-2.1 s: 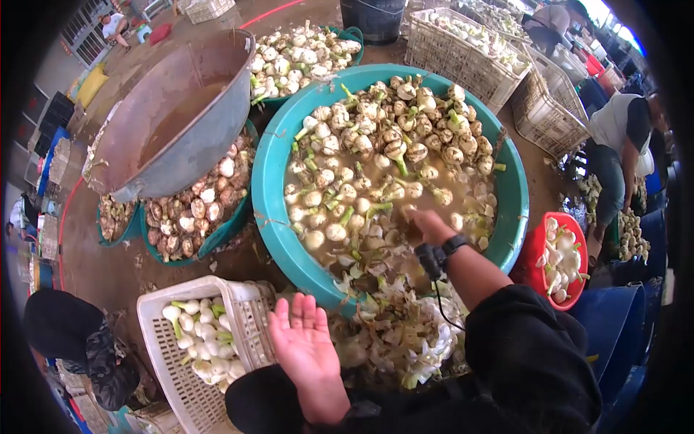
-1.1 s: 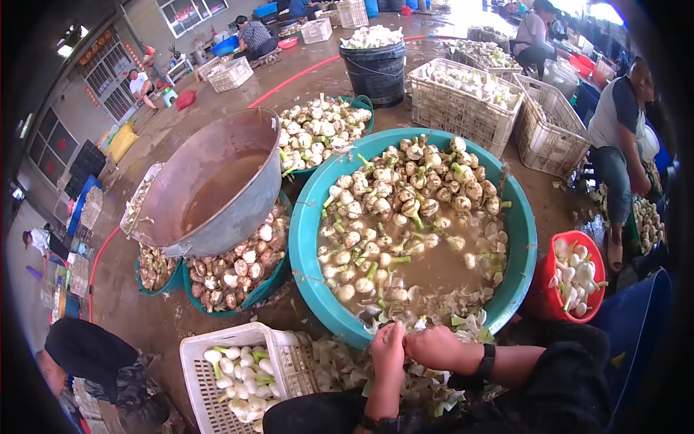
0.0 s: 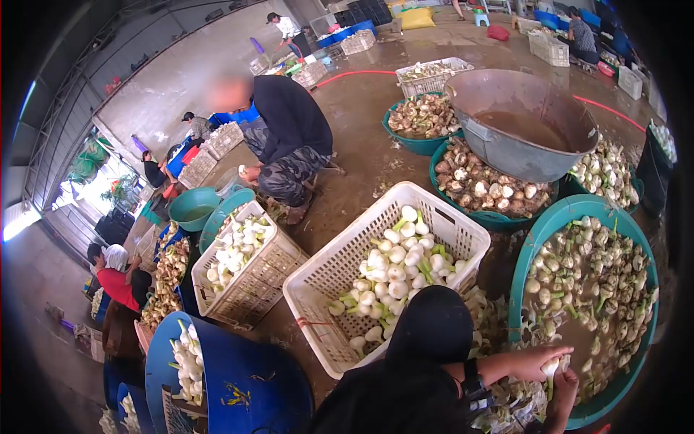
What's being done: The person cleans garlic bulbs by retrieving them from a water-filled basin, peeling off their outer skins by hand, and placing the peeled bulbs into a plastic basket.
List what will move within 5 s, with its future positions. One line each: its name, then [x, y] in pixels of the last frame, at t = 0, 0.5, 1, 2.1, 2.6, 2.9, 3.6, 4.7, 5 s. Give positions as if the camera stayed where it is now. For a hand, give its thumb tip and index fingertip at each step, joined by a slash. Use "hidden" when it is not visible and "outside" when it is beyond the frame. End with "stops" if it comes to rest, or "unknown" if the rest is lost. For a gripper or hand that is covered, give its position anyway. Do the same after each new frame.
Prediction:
garlic bulb with green stem: [553, 365] [561, 341] [550, 324] [553, 346] hidden hidden hidden hidden hidden
left hand: [540, 374]/[570, 344] [556, 327]/[557, 332] [546, 307]/[545, 328] [557, 327]/[558, 341] [565, 337]/[560, 334] [562, 341]/[561, 339] [556, 349]/[557, 351] [551, 326]/[552, 316] [554, 326]/[553, 320]
right hand: [558, 367]/[554, 373] [556, 386]/[553, 383] [541, 393]/[550, 381] [552, 382]/[557, 376] unknown

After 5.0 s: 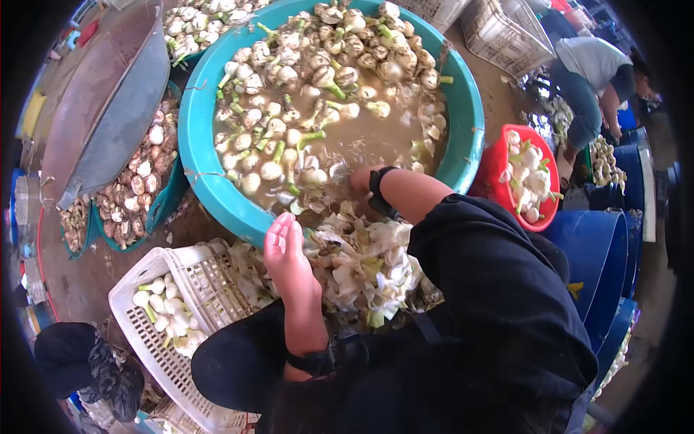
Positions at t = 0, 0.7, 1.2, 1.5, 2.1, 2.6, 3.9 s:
garlic bulb with green stem: hidden [337, 233] [361, 224] [300, 221] [338, 251] [328, 239] hidden
left hand: [291, 219]/[285, 211] [318, 222]/[332, 210] [361, 246]/[367, 228] [278, 227]/[286, 216] [302, 230]/[305, 245] [321, 243]/[319, 263] [286, 202]/[290, 201]
right hand: [356, 189]/[350, 183] [359, 235]/[358, 241] [372, 211]/[365, 219] [418, 228]/[404, 225] [368, 254]/[361, 243] [356, 239]/[357, 240] [335, 132]/[345, 117]

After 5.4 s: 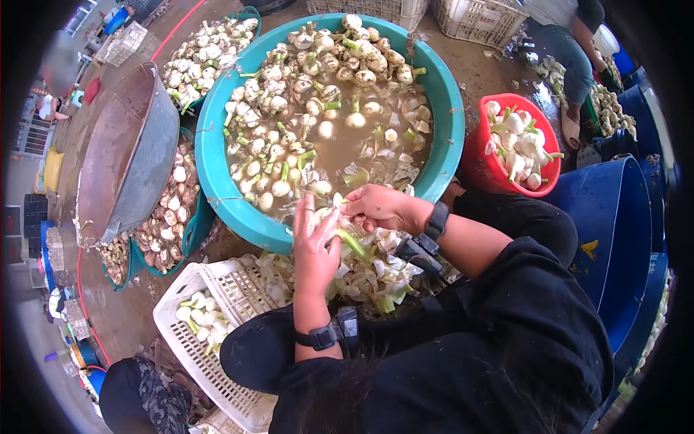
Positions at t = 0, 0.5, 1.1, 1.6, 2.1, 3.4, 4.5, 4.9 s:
garlic bulb with long green stem: [326, 222] [337, 214] [317, 226] [304, 224] [242, 262] hidden hidden hidden
garlic bulb with green stem: hidden hidden hidden hidden hidden [323, 230] [194, 301] hidden
left hand: [338, 234]/[327, 201] [345, 230]/[328, 197] [296, 220]/[312, 207] [287, 218]/[296, 205] [231, 260]/[240, 250] [336, 229]/[322, 205] [196, 309]/[203, 285] [285, 211]/[286, 208]
right hand: [341, 208]/[346, 215] [346, 196]/[341, 205] [330, 217]/[341, 233] [328, 215]/[337, 214] [330, 193]/[338, 188] [335, 220]/[337, 217] [343, 167]/[346, 155] [366, 127]/[369, 116]

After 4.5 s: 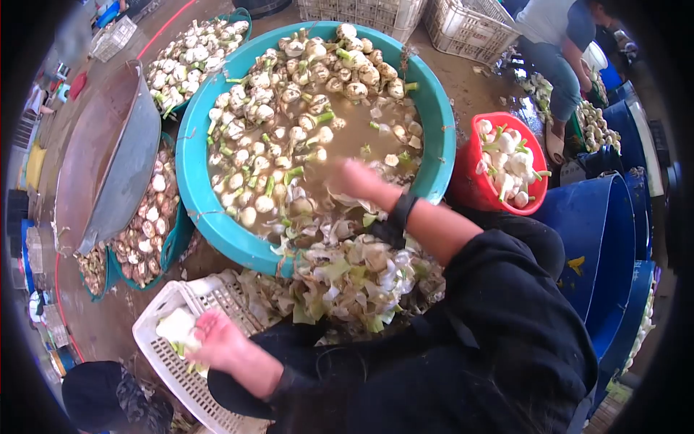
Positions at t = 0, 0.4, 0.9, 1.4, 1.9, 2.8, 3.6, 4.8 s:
garlic bulb with green stem: hidden [355, 139] [305, 253] [314, 252] [323, 243] [302, 245] [339, 229] hidden
left hand: [181, 334]/[187, 309] [274, 232]/[274, 227] [294, 232]/[303, 237] [305, 233]/[317, 236] [331, 247]/[320, 225] [272, 238]/[282, 241] [305, 232]/[310, 240] [291, 229]/[292, 225]
right hand: [333, 185]/[336, 171] [357, 143]/[360, 131] [331, 258]/[339, 255] [333, 253]/[337, 250] [339, 240]/[337, 235] [320, 253]/[309, 217] [340, 227]/[337, 208] [312, 163]/[314, 160]

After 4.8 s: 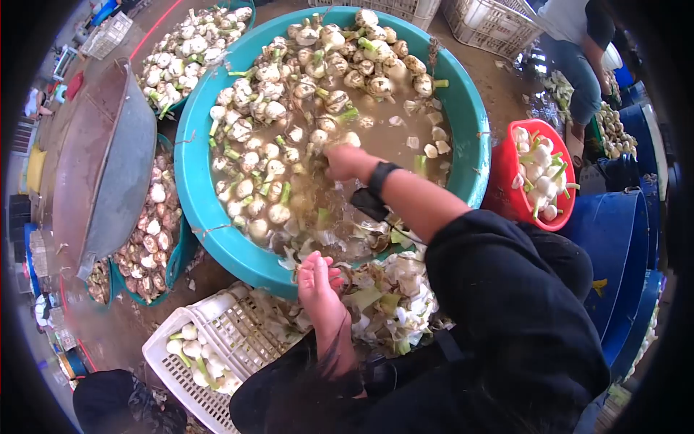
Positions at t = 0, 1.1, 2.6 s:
garlic bulb with green stem: hidden [363, 305] [347, 371]
left hand: [316, 258]/[316, 252] [355, 292]/[366, 271] [355, 365]/[350, 377]
right hand: [333, 171]/[334, 166] [378, 296]/[381, 315] [384, 375]/[387, 353]

